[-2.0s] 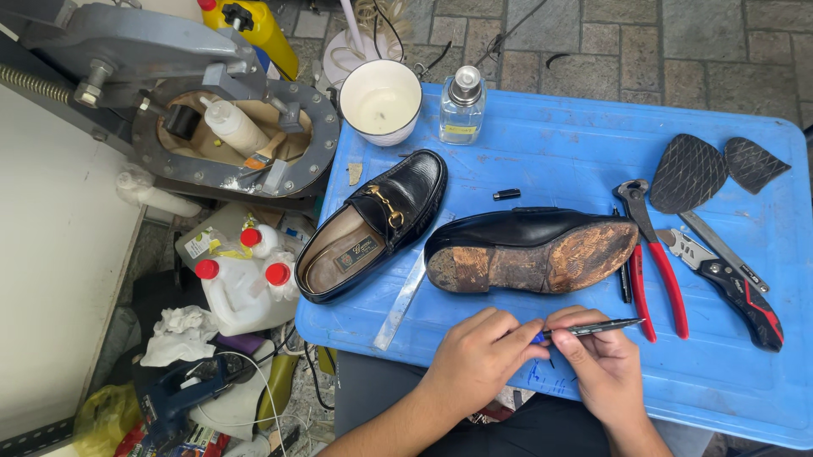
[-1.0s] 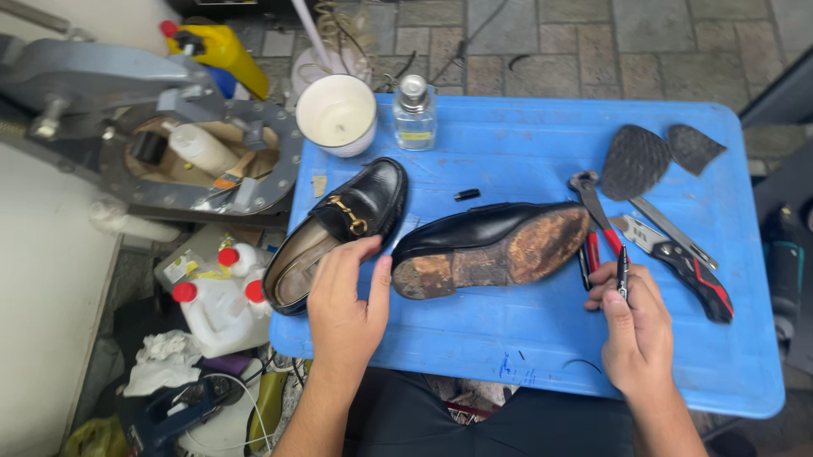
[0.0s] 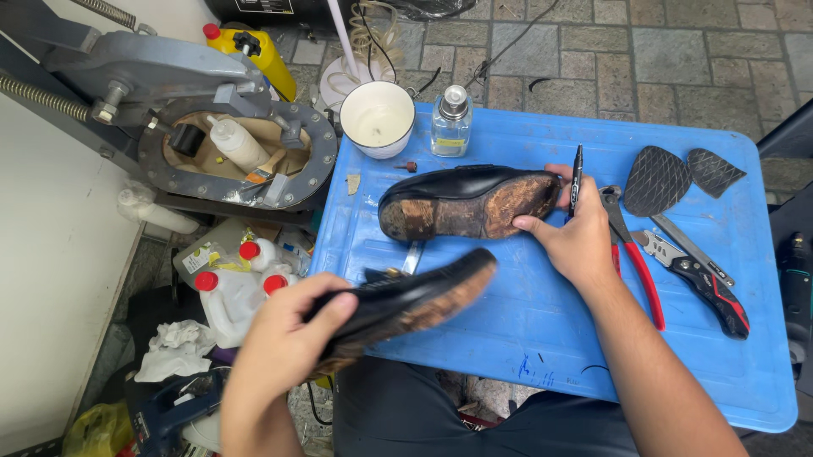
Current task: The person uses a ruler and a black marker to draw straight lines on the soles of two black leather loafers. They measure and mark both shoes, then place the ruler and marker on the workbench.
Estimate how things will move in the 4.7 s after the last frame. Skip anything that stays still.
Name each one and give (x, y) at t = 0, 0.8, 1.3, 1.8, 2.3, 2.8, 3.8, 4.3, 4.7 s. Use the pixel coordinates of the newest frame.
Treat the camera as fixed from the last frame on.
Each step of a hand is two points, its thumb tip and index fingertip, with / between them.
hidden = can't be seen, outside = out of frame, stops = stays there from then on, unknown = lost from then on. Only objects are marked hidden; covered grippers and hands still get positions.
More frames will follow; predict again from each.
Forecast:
black leather loafer: (470, 203) (465, 186) stops
black leather loafer: (394, 305) (514, 287) (513, 273) (514, 270) (518, 270) (531, 268) (533, 283) (530, 271) (523, 265)
metal ruler: (413, 256) (413, 256) (394, 252) (474, 312) (558, 279) (564, 265) (625, 281) (573, 326) (607, 345)
marker with blue cap: (575, 182) (620, 262) (623, 276) (635, 279) (667, 294) (700, 285) (772, 280) (639, 240) (647, 252)
left hand: (353, 298)/(356, 300) (449, 241)/(443, 234) (374, 287)/(368, 264) (439, 326)/(444, 306) (521, 287)/(532, 271) (507, 277)/(491, 210) (512, 287)/(494, 245) (533, 300)/(535, 263) (536, 297)/(553, 274)
right hand: (518, 224)/(557, 174) (542, 327)/(596, 274) (531, 319)/(592, 246) (536, 315)/(612, 247) (587, 283)/(628, 299) (631, 273)/(661, 303) (702, 290)/(731, 311) (554, 279)/(606, 266) (562, 297)/(611, 280)

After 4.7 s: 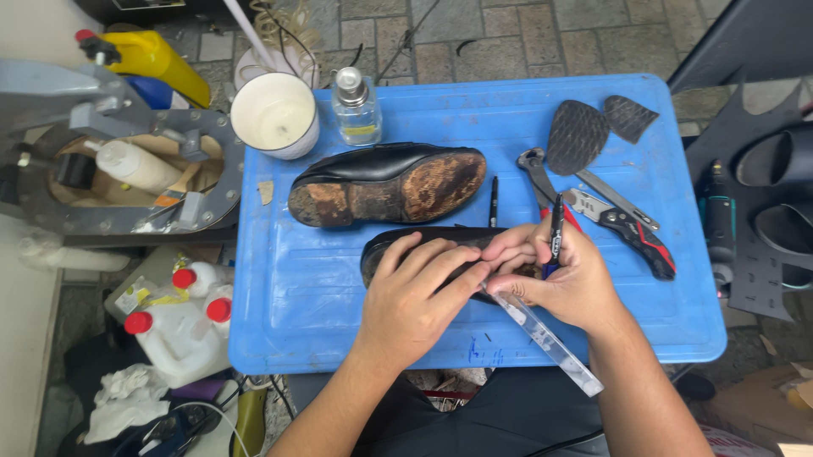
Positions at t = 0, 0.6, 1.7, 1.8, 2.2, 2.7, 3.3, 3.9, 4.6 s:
black leather loafer: (460, 256) (471, 254) (464, 256) (467, 257) (461, 251) (457, 241) stops
metal ruler: (540, 333) (523, 279) (508, 261) (513, 265) (507, 264) (515, 261) (520, 265) (514, 265) (484, 269)
marker with blue cap: (555, 236) hidden (565, 250) stops
slim black marker: (493, 202) (493, 202) (671, 180) (633, 256) (496, 308) (519, 291) (514, 298) (561, 293) (556, 259)
left hand: (473, 291)/(483, 265) (446, 283)/(435, 266) (434, 276)/(423, 231) (436, 277)/(423, 234) (439, 289)/(435, 250) (431, 292)/(413, 231) (469, 292)/(443, 270) stops
right hand: (502, 282)/(545, 258) (588, 226)/(596, 205) (643, 184)/(652, 171) (617, 238)/(624, 227) (467, 291)/(494, 287) (492, 276)/(521, 295) (488, 290)/(513, 303) (524, 277)/(537, 263) (512, 270)/(513, 254)

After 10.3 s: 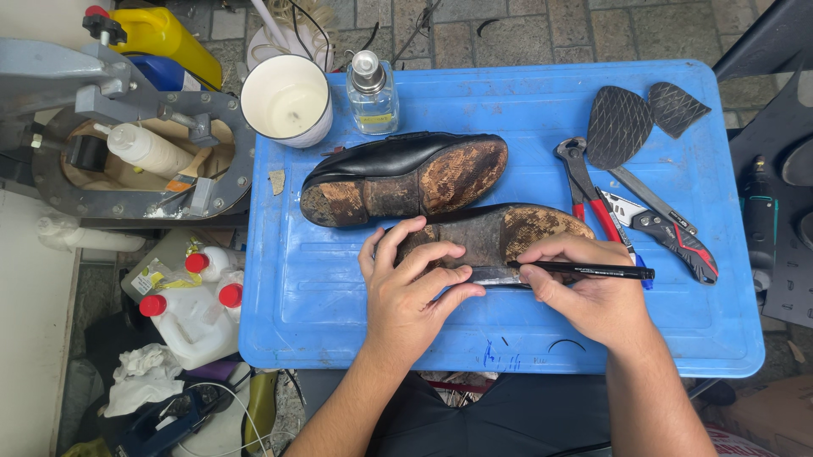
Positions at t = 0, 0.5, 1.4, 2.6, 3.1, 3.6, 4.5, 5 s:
black leather loafer: (485, 241) (485, 239) (490, 277) stops
metal ruler: (502, 274) (500, 272) (488, 259) (498, 232) (493, 221) (493, 218) (490, 225) (472, 255)
slim black marker: (583, 269) (574, 308) (564, 252) (541, 236) (551, 230) (555, 225) (512, 206) (507, 202)
left hand: (482, 296)/(465, 278) (481, 293)/(463, 275) (436, 284)/(459, 219) (469, 292)/(451, 272) (465, 289)/(445, 275) (464, 288)/(443, 278) stops
right hand: (528, 273)/(529, 260) (525, 299)/(524, 272) (514, 251)/(505, 238) (514, 219)/(502, 202) (511, 219)/(500, 196) (509, 219)/(503, 200) (477, 221)/(485, 226) (471, 219)/(480, 222)

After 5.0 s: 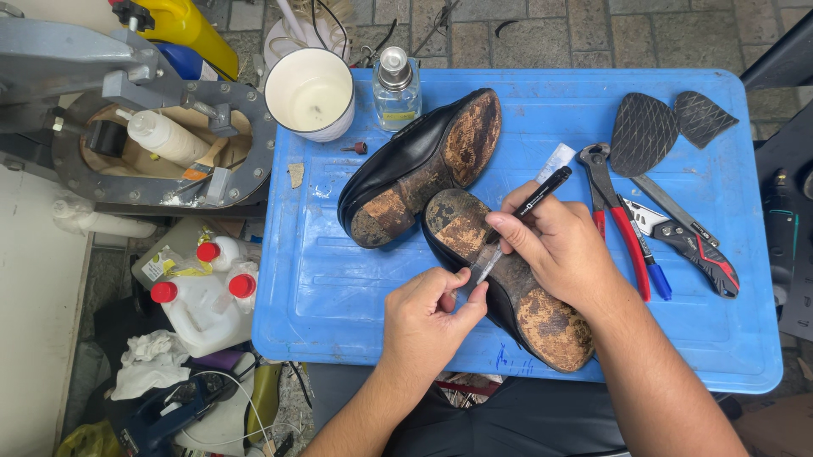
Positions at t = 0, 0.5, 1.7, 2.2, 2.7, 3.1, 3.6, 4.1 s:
metal ruler: (493, 254) (492, 253) (584, 263) (583, 277) (587, 286) stops
slim black marker: (532, 202) (532, 199) (678, 305) (705, 311) (691, 325) (686, 320) stops
left hand: (485, 289)/(465, 280) (486, 289)/(465, 280) (490, 296)/(482, 270) (492, 297)/(479, 262) (500, 304)/(483, 279) (499, 298)/(486, 281) stops
right hand: (495, 218)/(503, 221) (495, 215)/(505, 217) (612, 273)/(661, 296) (632, 272)/(689, 294) (630, 274)/(682, 304) stops

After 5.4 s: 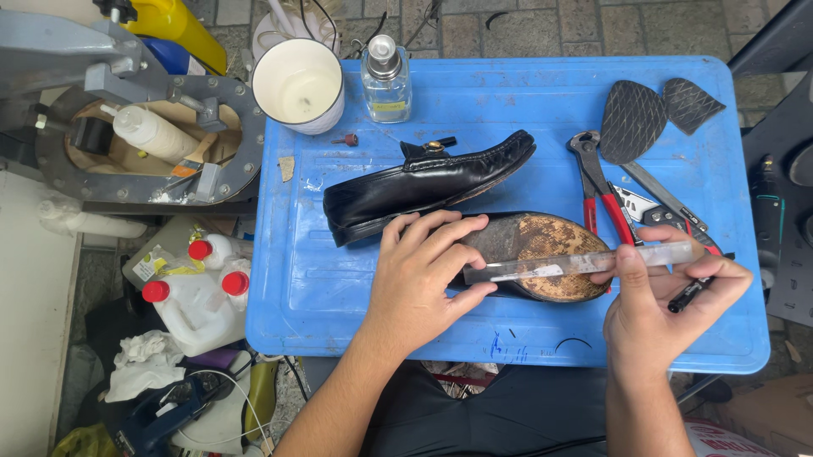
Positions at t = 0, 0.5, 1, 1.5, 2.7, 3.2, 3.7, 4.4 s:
metal ruler: (579, 263) (576, 290) (577, 292) (530, 290) (513, 285) stops
slim black marker: (699, 284) (696, 320) (704, 319) (652, 322) (599, 291) stops
left hand: (490, 290)/(471, 271) (483, 296)/(464, 287) (482, 300)/(465, 287) (482, 301)/(465, 288) (484, 302)/(467, 287) stops
right hand: (625, 249)/(686, 266) (612, 285)/(682, 306) (613, 290)/(690, 307) (630, 304)/(578, 279) (538, 287)/(539, 272) stops

